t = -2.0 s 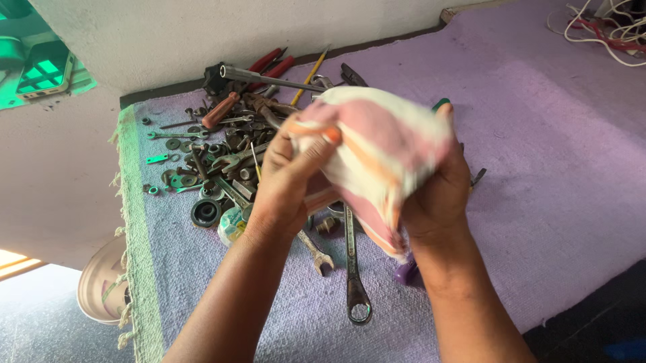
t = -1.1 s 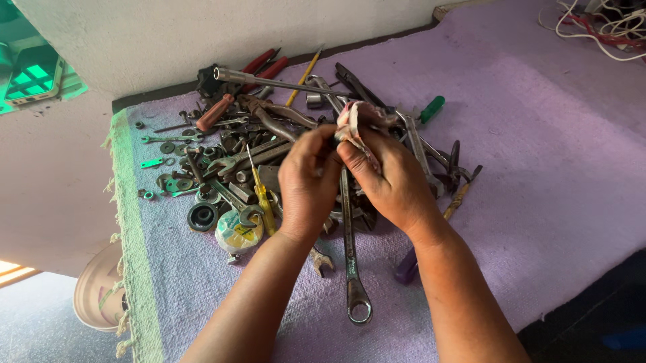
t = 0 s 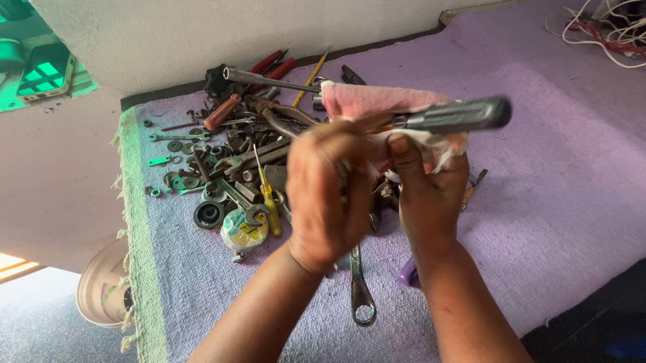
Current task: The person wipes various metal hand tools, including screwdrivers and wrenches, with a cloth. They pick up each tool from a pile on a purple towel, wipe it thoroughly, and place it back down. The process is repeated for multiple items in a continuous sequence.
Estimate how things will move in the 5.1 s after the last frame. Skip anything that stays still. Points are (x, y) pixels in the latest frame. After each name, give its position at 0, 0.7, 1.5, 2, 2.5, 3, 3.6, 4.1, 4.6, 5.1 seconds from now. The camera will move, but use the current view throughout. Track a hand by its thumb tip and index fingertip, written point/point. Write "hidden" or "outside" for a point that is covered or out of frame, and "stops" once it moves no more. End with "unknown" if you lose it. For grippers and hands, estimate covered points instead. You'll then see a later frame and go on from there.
pink, orange and white striped cloth: (389, 113) (432, 85) (339, 140) (344, 163) (372, 185) (328, 184) (373, 202) (352, 199) (372, 201) (331, 195)
black-handled screwdriver with yellow sleeve: (389, 123) (335, 131) (293, 139) (277, 125) (333, 89) (322, 88) (321, 101) (315, 95) stops
left hand: (365, 158)/(368, 142) (337, 135)/(330, 128) (319, 143)/(315, 130) (320, 140)/(323, 130) (319, 97)/(339, 82) (327, 83)/(336, 88) (313, 101)/(345, 88) (313, 93)/(323, 94) (303, 93)/(328, 89) (308, 92)/(327, 88)
right hand: (401, 145)/(404, 132) (396, 135)/(396, 114) (356, 145)/(351, 119) (354, 145)/(346, 147) (362, 123)/(330, 120) (343, 149)/(330, 146) (359, 160)/(327, 164) (353, 151)/(322, 151) (367, 149)/(330, 148) (362, 150)/(325, 155)

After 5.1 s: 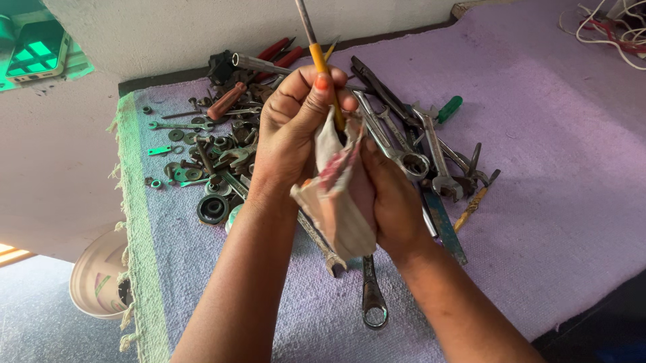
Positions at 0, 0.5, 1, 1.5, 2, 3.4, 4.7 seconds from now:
pink, orange and white striped cloth: (338, 192) (358, 186) (364, 175) (420, 139) (427, 131) (402, 136) (460, 92)
black-handled screwdriver with yellow sleeve: (327, 86) (277, 68) (307, 58) (333, 44) (431, 106) (411, 111) (407, 134)
left hand: (321, 81)/(340, 78) (264, 66)/(285, 56) (333, 85)/(345, 75) (358, 83)/(359, 81) (406, 159)/(389, 123) (383, 172)/(355, 152) (379, 177)/(365, 150)
right hand: (372, 145)/(332, 149) (369, 150)/(338, 148) (375, 150)/(354, 136) (449, 103)/(411, 96) (441, 125)/(419, 113) (401, 151)/(383, 110) (459, 125)/(461, 102)

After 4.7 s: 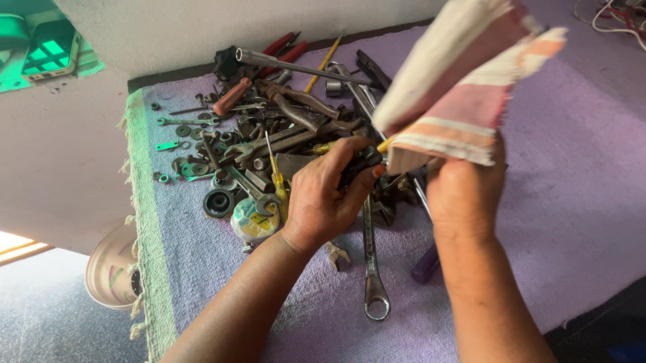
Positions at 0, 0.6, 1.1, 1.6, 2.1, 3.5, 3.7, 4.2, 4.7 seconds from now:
pink, orange and white striped cloth: (464, 86) (544, 94) (428, 126) (398, 146) (400, 154) (457, 138) (451, 131) (451, 118) (522, 104)
black-handled screwdriver with yellow sleeve: (409, 129) (353, 110) (338, 110) (278, 93) (273, 85) (325, 94) (390, 112) (426, 129) (414, 150)
left hand: (380, 172)/(366, 145) (374, 150)/(355, 149) (369, 143)/(377, 149) (327, 121)/(322, 101) (331, 118)/(320, 99) (344, 122)/(344, 125) (374, 152)/(373, 145) (405, 185)/(400, 152) (378, 184)/(364, 165)
right hand: (463, 120)/(465, 96) (574, 112)/(535, 85) (460, 128)/(439, 85) (463, 120)/(423, 117) (432, 128)/(434, 124) (464, 145)/(447, 106) (461, 114)/(441, 90) (431, 145)/(435, 123) (525, 111)/(508, 99)

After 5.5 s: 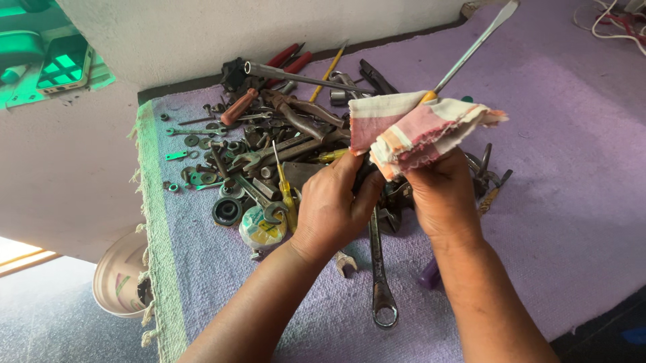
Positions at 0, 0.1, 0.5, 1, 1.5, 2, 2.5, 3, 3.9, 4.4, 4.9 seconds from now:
pink, orange and white striped cloth: (416, 131) (420, 129) (427, 129) (536, 99) (414, 123) (370, 146) (385, 153) (342, 204) (354, 188) (365, 183) (351, 184)
black-handled screwdriver with yellow sleeve: (406, 121) (408, 119) (415, 116) (413, 155) (406, 109) (343, 151) (304, 141) (309, 142) (315, 116) stops
left hand: (380, 177)/(370, 153) (381, 176)/(367, 161) (388, 173)/(399, 187) (380, 185)/(360, 176) (374, 153)/(369, 155) (344, 130)/(360, 123) (280, 115)/(295, 110) (294, 117)/(312, 113) (322, 127)/(335, 122) (318, 124)/(335, 113) (322, 128)/(338, 122)
right hand: (404, 156)/(404, 142) (400, 155)/(398, 143) (411, 155)/(417, 133) (517, 111)/(511, 92) (397, 152)/(395, 137) (369, 174)/(352, 153) (389, 165)/(368, 145) (343, 184)/(326, 166) (372, 149)/(335, 159) (383, 153)/(349, 168) (369, 159)/(340, 154)

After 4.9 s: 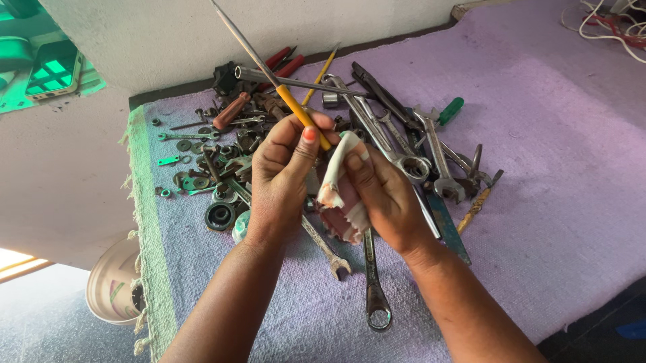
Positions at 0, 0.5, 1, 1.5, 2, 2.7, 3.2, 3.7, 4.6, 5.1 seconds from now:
pink, orange and white striped cloth: (341, 187) (465, 127) (532, 177) (514, 84) (553, 102) (458, 143) (460, 133) (432, 137) (526, 73) (386, 154)
black-handled screwdriver with yellow sleeve: (303, 116) (452, 59) (511, 156) (515, 155) (522, 152) stops
green-handled screwdriver: (446, 116) (446, 116) (446, 116) (446, 116) (446, 116) (446, 116) (456, 116) (464, 116) (534, 46) (332, 133)
left hand: (311, 131)/(327, 125) (366, 162)/(369, 136) (352, 161)/(361, 146) (354, 174)/(362, 154) (392, 228)/(368, 184) (348, 183)/(351, 155) (352, 176)/(351, 142) (308, 153)/(307, 128) (356, 171)/(357, 141) (356, 158)/(370, 144)
right hand: (358, 161)/(330, 157) (487, 111)/(474, 112) (550, 163)/(556, 171) (553, 65)/(504, 62) (591, 91)/(561, 73) (474, 122)/(467, 137) (483, 115)/(460, 125) (447, 111)/(440, 115) (562, 68)/(525, 56) (414, 138)/(374, 118)

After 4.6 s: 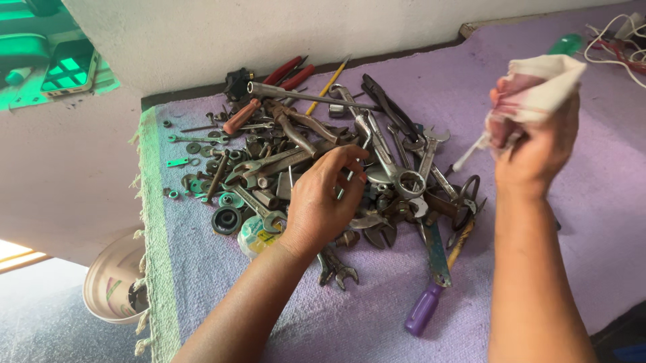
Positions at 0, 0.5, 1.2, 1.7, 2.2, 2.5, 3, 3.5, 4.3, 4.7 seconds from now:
pink, orange and white striped cloth: (530, 96) (390, 167) (432, 146) (422, 139) (485, 141) (425, 134) (375, 142) (435, 123) (351, 192) (338, 199)
green-handled screwdriver: (535, 81) (349, 152) (391, 153) (423, 145) (438, 188) (414, 174) (382, 141) (427, 137) (350, 151) (309, 154)
left hand: (360, 181)/(363, 153) (361, 168)/(376, 155) (386, 180)/(396, 176) (397, 182)/(383, 181) (404, 192)/(410, 222) (403, 189)/(409, 205) (371, 176)/(381, 175) (387, 175)/(395, 181) (329, 142)/(327, 127) (267, 116)/(286, 103)
right hand: (565, 94)/(530, 79) (419, 154)/(381, 131) (446, 132)/(402, 95) (464, 131)/(414, 122) (498, 130)/(452, 119) (469, 123)/(434, 106) (399, 148)/(372, 127) (449, 143)/(408, 126) (355, 180)/(346, 168) (346, 197)/(330, 196)

